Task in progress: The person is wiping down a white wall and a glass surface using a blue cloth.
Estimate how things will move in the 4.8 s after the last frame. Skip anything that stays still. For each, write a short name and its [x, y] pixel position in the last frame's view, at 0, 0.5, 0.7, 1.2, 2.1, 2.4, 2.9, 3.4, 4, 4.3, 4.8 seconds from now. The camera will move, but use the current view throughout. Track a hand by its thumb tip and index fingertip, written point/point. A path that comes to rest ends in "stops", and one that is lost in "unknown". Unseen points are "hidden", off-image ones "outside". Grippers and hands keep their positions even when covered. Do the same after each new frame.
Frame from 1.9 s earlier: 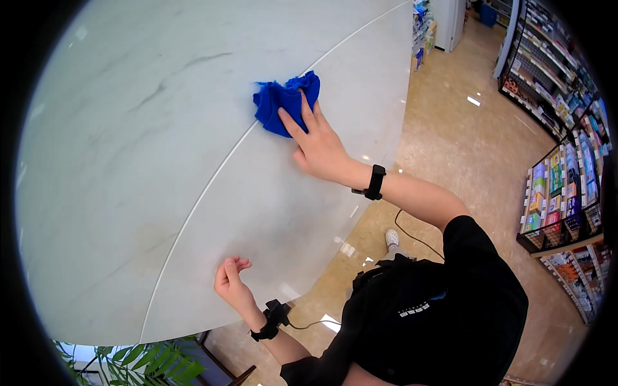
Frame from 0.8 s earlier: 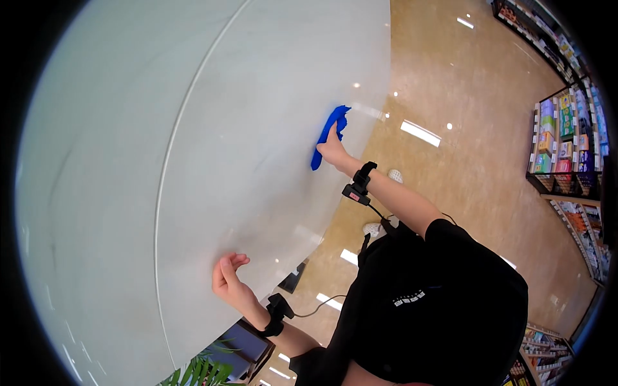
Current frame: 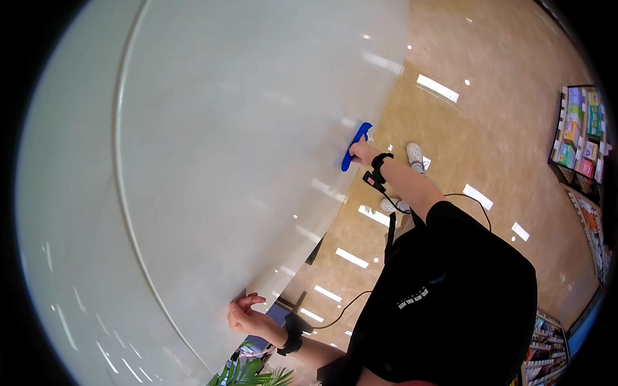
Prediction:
blue cloth: [356, 143] [349, 135] [342, 128] [274, 141] [260, 159] [296, 153] [339, 154] [349, 155] [347, 151] [334, 153] [250, 189]
left hand: [228, 305]/[251, 303] [241, 276]/[258, 272] [253, 274]/[264, 268] [257, 279]/[265, 273] [249, 275]/[257, 268] [248, 272]/[256, 265] [222, 317]/[255, 295] [229, 315]/[247, 298] [241, 331]/[252, 320] [243, 325]/[252, 314] [247, 322]/[254, 314]
right hand: [348, 152]/[360, 133] [342, 147]/[350, 119] [330, 141]/[344, 107] [261, 187]/[274, 112] [265, 209]/[268, 146] [289, 183]/[311, 128] [329, 168]/[349, 141] [341, 165]/[353, 147] [344, 160]/[348, 139] [327, 162]/[334, 137] [252, 216]/[255, 163]

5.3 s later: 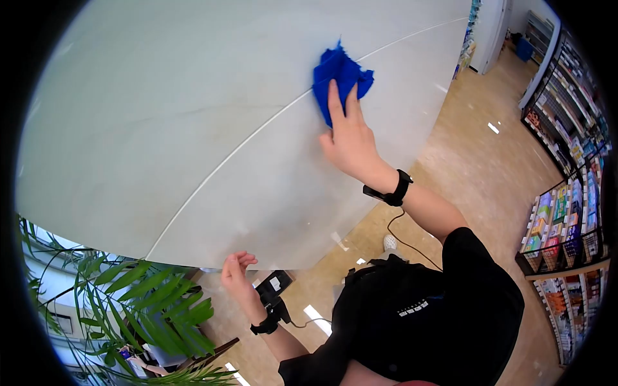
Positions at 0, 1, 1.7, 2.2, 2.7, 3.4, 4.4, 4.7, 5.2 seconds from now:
blue cloth: [339, 81] [368, 165] [364, 197] [360, 188] [368, 147] [299, 108] [360, 173] [358, 191] [353, 205]
left hand: [229, 257]/[242, 253] [221, 245]/[241, 251] [210, 256]/[232, 269] [216, 241]/[240, 250] [230, 239]/[247, 245] [229, 239]/[246, 243] [222, 236]/[244, 239] [223, 222]/[243, 231] [217, 225]/[239, 240]
right hand: [334, 132]/[339, 82] [355, 175]/[377, 156] [356, 201]/[371, 192] [353, 192]/[365, 181] [356, 149]/[370, 144] [270, 174]/[292, 115] [348, 184]/[369, 166] [350, 196]/[367, 185] [348, 208]/[357, 201]

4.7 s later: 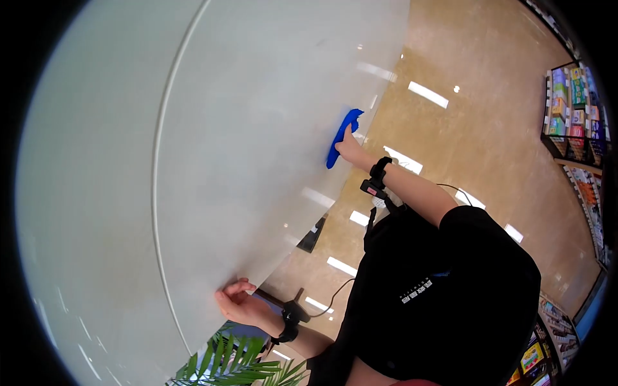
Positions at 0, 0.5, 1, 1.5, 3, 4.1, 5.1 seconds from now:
blue cloth: [344, 133] [347, 141] [341, 136] [282, 142] [322, 150] [342, 153] [263, 200]
left hand: [216, 296]/[237, 288] [214, 299]/[239, 293] [230, 299]/[243, 290] [238, 308]/[249, 300] [234, 296]/[247, 292] [237, 293]/[249, 292] [258, 312]/[261, 306]
right hand: [337, 144]/[352, 120] [342, 149]/[350, 132] [334, 148]/[344, 120] [263, 180]/[289, 113] [314, 174]/[332, 137] [335, 166]/[349, 143] [257, 225]/[272, 168]

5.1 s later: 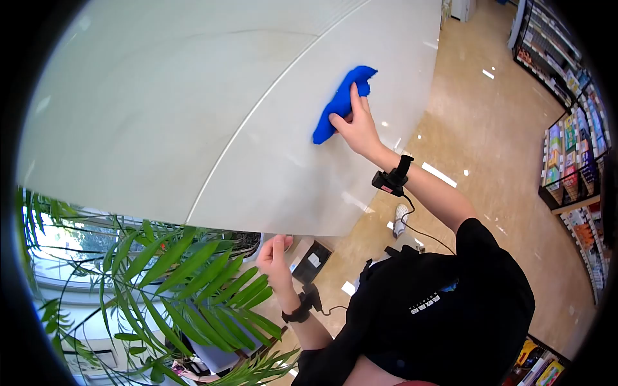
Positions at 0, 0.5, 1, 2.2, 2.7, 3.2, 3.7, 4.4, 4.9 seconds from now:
blue cloth: [343, 101] [260, 86] [318, 102] [367, 165] [363, 176] [357, 178] [339, 125] [237, 150] [315, 153]
left hand: [278, 238]/[283, 237] [276, 243]/[283, 241] [267, 227]/[276, 227] [265, 209]/[280, 215] [288, 232]/[298, 234] [288, 243]/[298, 244] [292, 247]/[303, 246] [296, 260]/[307, 258] [291, 257]/[302, 257]
right hand: [332, 118]/[355, 86] [256, 132]/[265, 69] [316, 138]/[318, 95] [361, 174]/[374, 158] [358, 185]/[370, 168] [351, 190]/[362, 171] [330, 148]/[347, 115] [244, 198]/[229, 153] [301, 184]/[317, 148]

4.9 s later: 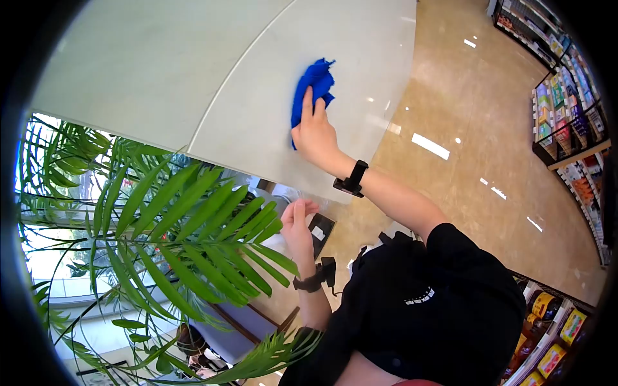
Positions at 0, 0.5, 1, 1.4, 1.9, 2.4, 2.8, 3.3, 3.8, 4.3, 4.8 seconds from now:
blue cloth: [312, 96] [337, 138] [342, 159] [339, 164] [328, 138] [243, 109] [209, 149] [291, 170] [327, 183] [345, 138] [438, 63]
left hand: [299, 201]/[310, 201] [296, 193]/[306, 194] [298, 192]/[306, 196] [297, 193]/[306, 195] [304, 203]/[312, 202] [317, 213]/[325, 212] [313, 217]/[321, 215] [304, 216]/[313, 216] [307, 212]/[315, 216] [320, 175]/[327, 178] [388, 86]/[392, 93]
right hand: [301, 127]/[313, 90] [327, 155]/[341, 132] [331, 166]/[344, 151] [331, 167]/[343, 160] [318, 149]/[333, 129] [240, 151]/[234, 106] [227, 178]/[204, 167] [294, 189]/[290, 174] [322, 194]/[325, 183] [342, 141]/[346, 134] [459, 65]/[444, 57]

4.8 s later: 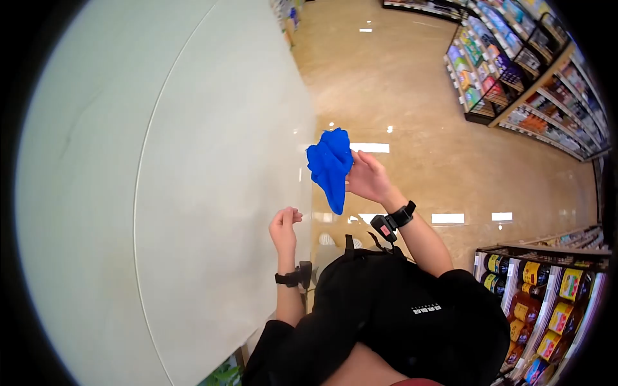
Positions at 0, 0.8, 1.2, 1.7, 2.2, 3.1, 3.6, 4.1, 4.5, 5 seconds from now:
blue cloth: [330, 165] [358, 43] [348, 19] [341, 3] outside outside outside outside outside outside
left hand: [287, 210]/[295, 213] [343, 46]/[346, 48] [345, 14]/[345, 15] outside/[337, 2] outside outside outside/[281, 2] [266, 0]/[266, 10] outside/[270, 0] outside
right hand: [357, 156]/[336, 149] [371, 32]/[362, 32] outside outside outside outside outside outside outside outside

